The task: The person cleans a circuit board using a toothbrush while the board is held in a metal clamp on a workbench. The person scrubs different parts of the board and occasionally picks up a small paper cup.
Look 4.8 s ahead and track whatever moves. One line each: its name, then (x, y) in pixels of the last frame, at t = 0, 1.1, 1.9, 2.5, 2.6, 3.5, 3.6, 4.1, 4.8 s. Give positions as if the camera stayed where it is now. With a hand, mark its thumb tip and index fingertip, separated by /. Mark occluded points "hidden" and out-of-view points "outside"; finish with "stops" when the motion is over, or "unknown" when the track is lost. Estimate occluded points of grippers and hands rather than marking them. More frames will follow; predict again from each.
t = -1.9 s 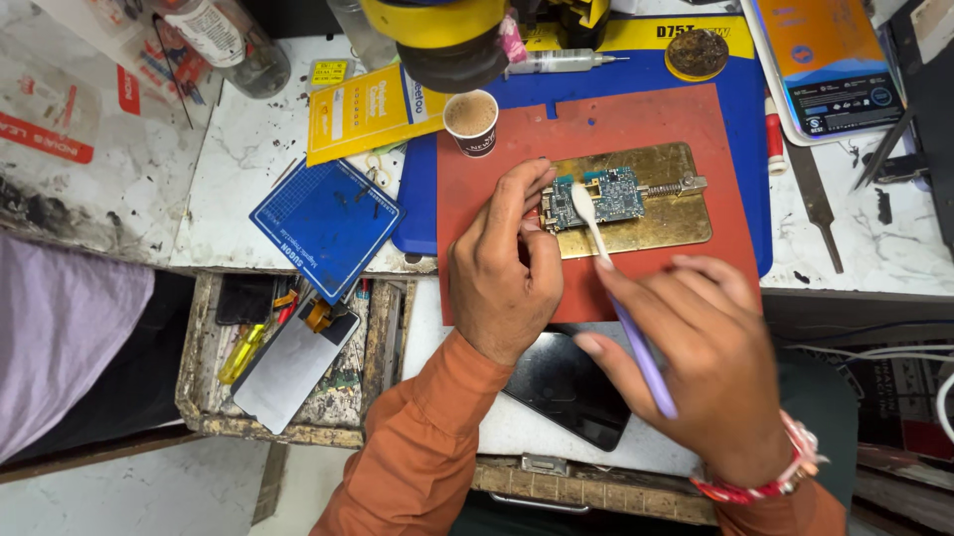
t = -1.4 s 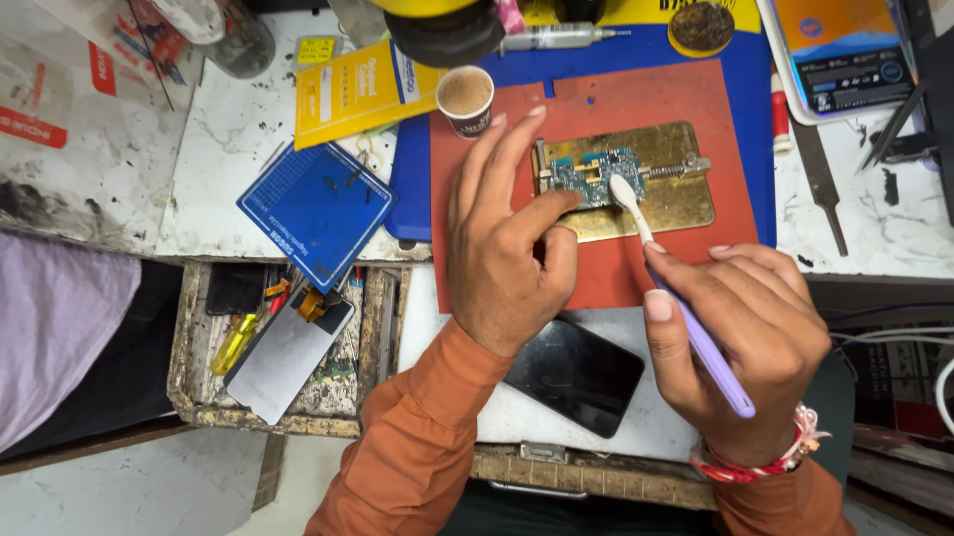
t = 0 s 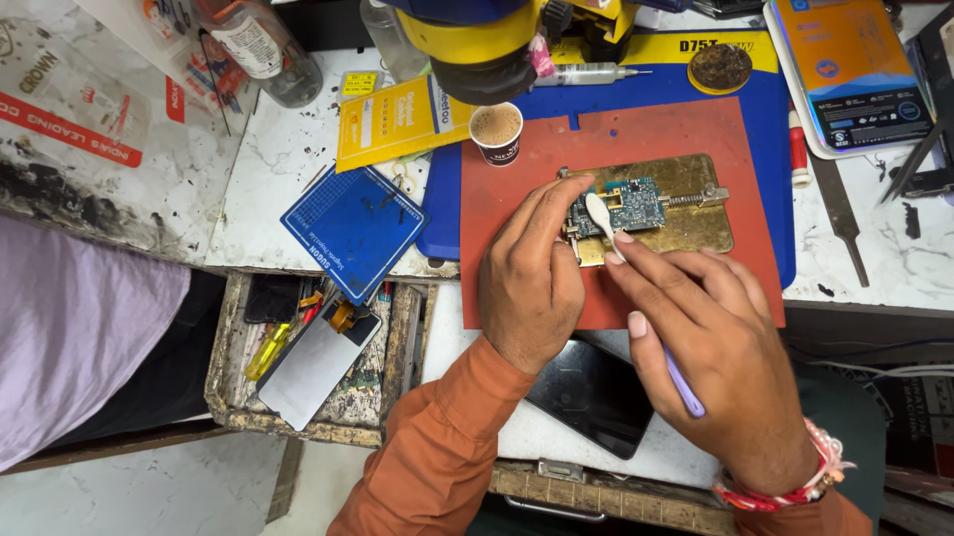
purple and white toothbrush: (638, 295) (638, 306) (641, 310) (669, 310) (665, 294) (663, 300) (663, 300) (672, 304) (676, 305)
left hand: (550, 240)/(584, 176) (553, 243)/(589, 181) (552, 241)/(585, 176) (550, 235)/(580, 172) (550, 238)/(579, 176) (553, 231)/(571, 160) (551, 234)/(569, 161) (549, 237)/(570, 163) (579, 229)/(578, 171)
right hand: (636, 323)/(618, 261) (611, 334)/(626, 270) (616, 338)/(626, 267) (660, 313)/(655, 263) (661, 308)/(652, 258) (646, 314)/(651, 254) (646, 310)/(654, 252) (653, 305)/(658, 256) (668, 311)/(661, 252)

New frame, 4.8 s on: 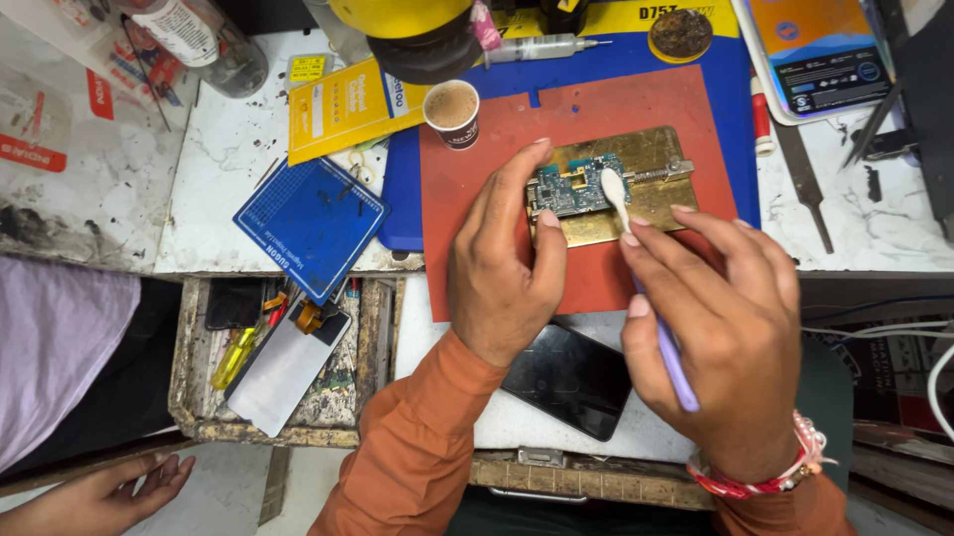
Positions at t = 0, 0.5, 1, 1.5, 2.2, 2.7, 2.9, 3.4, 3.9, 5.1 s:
purple and white toothbrush: (644, 286) (648, 283) (613, 300) (602, 298) (602, 301) (600, 301) (591, 283) (594, 276) (598, 272) (637, 289)
left hand: (542, 212)/(537, 150) (535, 225)/(542, 145) (521, 233)/(536, 143) (518, 234)/(535, 148) (517, 234)/(538, 147) (519, 231)/(536, 150) (521, 232)/(539, 151) stops
right hand: (636, 293)/(626, 232) (637, 305)/(632, 237) (567, 366)/(598, 259) (565, 366)/(592, 262) (573, 351)/(585, 260) (570, 351)/(585, 266) (573, 340)/(581, 254) (563, 345)/(580, 243) (565, 342)/(589, 241) (595, 327)/(631, 261)

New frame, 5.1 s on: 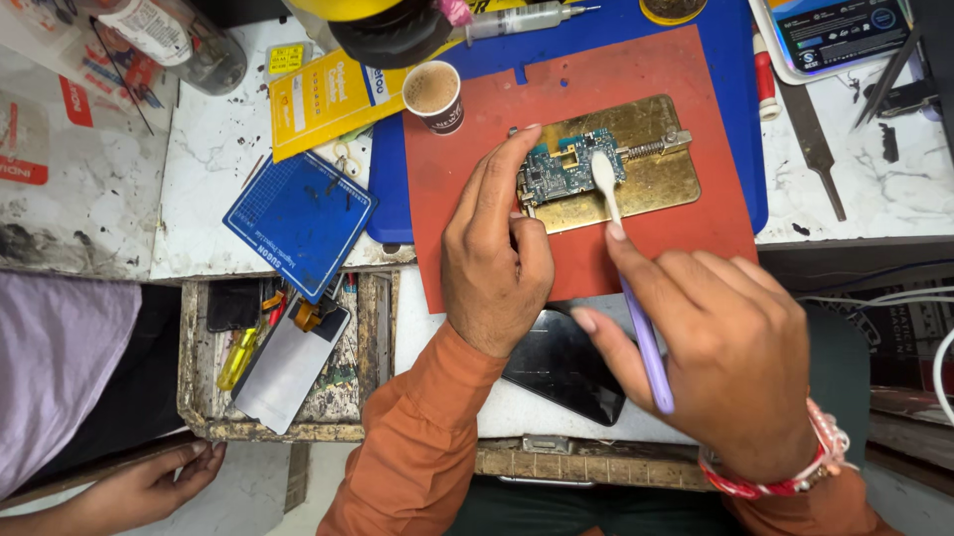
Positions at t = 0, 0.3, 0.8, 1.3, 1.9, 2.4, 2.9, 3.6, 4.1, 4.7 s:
purple and white toothbrush: (626, 272) (629, 256) (632, 277) (625, 277) (625, 286) (613, 279) (687, 190) (672, 214) (690, 190) (711, 172)
right hand: (585, 314)/(618, 244) (581, 311)/(622, 222) (584, 322)/(622, 239) (574, 328)/(615, 246) (584, 331)/(614, 254) (601, 305)/(594, 241) (712, 284)/(704, 202) (685, 226)/(666, 199) (706, 201)/(687, 203) (712, 186)/(699, 185)

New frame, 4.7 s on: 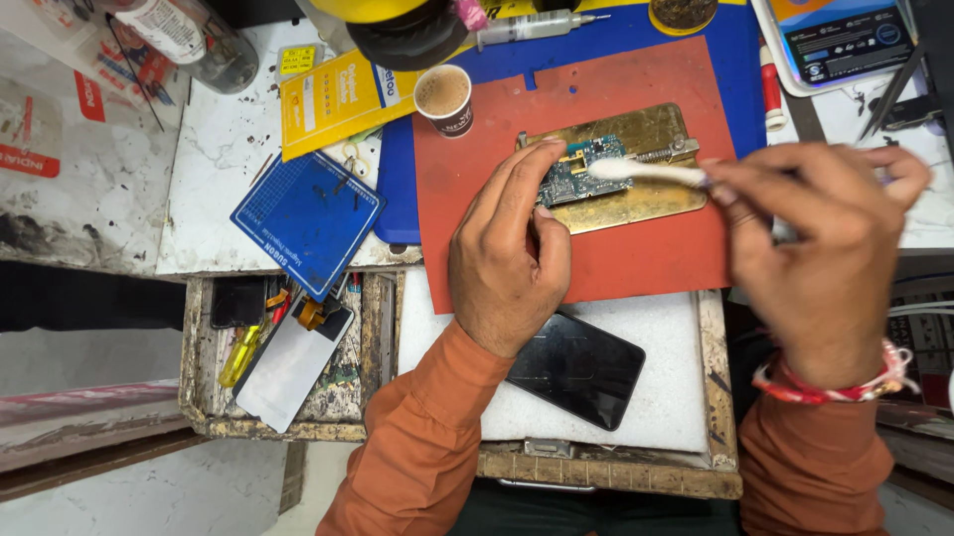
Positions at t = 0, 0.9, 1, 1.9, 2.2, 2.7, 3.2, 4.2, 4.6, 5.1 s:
purple and white toothbrush: (723, 179) (690, 194) (730, 184) (670, 201) (671, 205) (712, 184) (709, 178) (688, 196) (723, 172) (693, 190)
right hand: (724, 192)/(711, 191) (685, 214)/(686, 211) (718, 205)/(710, 191) (662, 218)/(672, 211) (671, 227)/(676, 216) (703, 213)/(698, 193) (694, 212)/(691, 192) (686, 214)/(685, 205) (706, 204)/(702, 183) (683, 211)/(689, 205)

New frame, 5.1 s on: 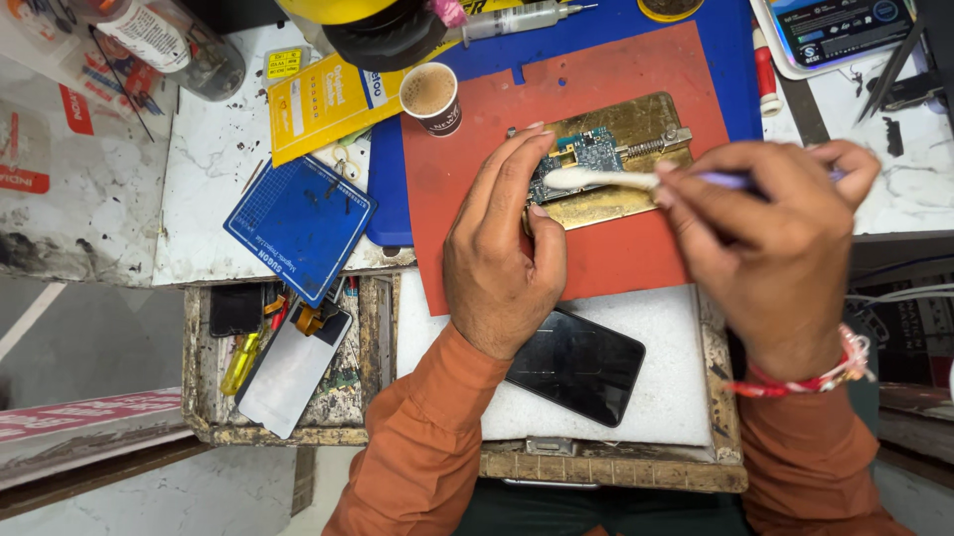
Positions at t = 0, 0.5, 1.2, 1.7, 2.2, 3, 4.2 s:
purple and white toothbrush: (686, 180) (696, 182) (710, 172) (728, 164) (715, 166) (714, 171) (722, 164)
left hand: (529, 213)/(546, 131) (530, 215)/(546, 141) (528, 216)/(544, 139) (523, 219)/(539, 140) (524, 220)/(537, 137) (520, 215)/(538, 140) (573, 205)/(534, 123)
right hand: (677, 203)/(683, 196) (695, 206)/(695, 196) (705, 199)/(704, 180) (712, 194)/(706, 177) (692, 196)/(689, 185) (700, 205)/(695, 188) (724, 194)/(713, 168)

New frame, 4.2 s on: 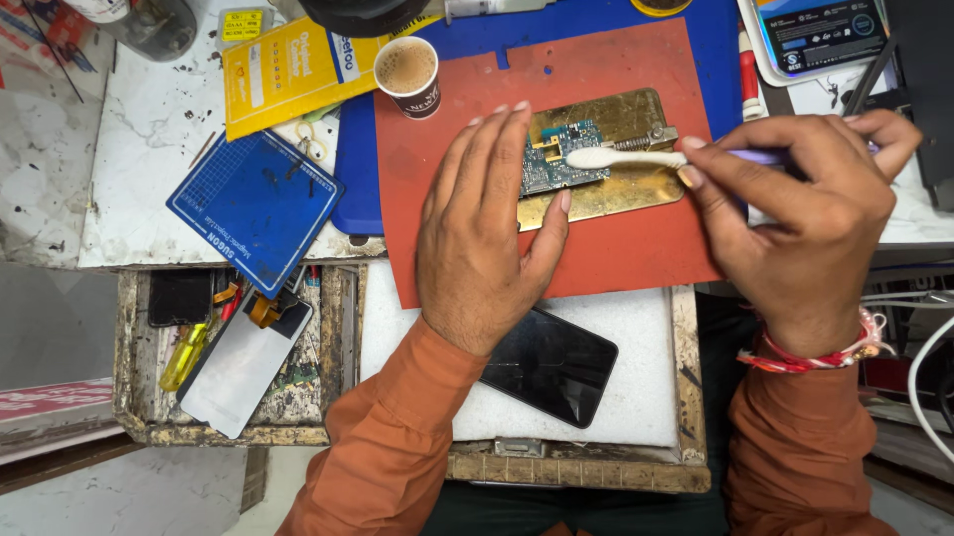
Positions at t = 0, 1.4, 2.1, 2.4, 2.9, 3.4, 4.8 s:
purple and white toothbrush: (713, 158) (669, 179) (718, 166) (653, 185) (681, 176) (710, 165) (685, 171)
left hand: (559, 196)/(522, 106) (596, 217)/(503, 99) (591, 216)/(495, 102) stops
right hand: (713, 189)/(703, 162) (665, 203)/(669, 192) (700, 196)/(699, 172) (645, 206)/(648, 196) (671, 203)/(669, 189) (691, 196)/(687, 175) (676, 202)/(670, 181)

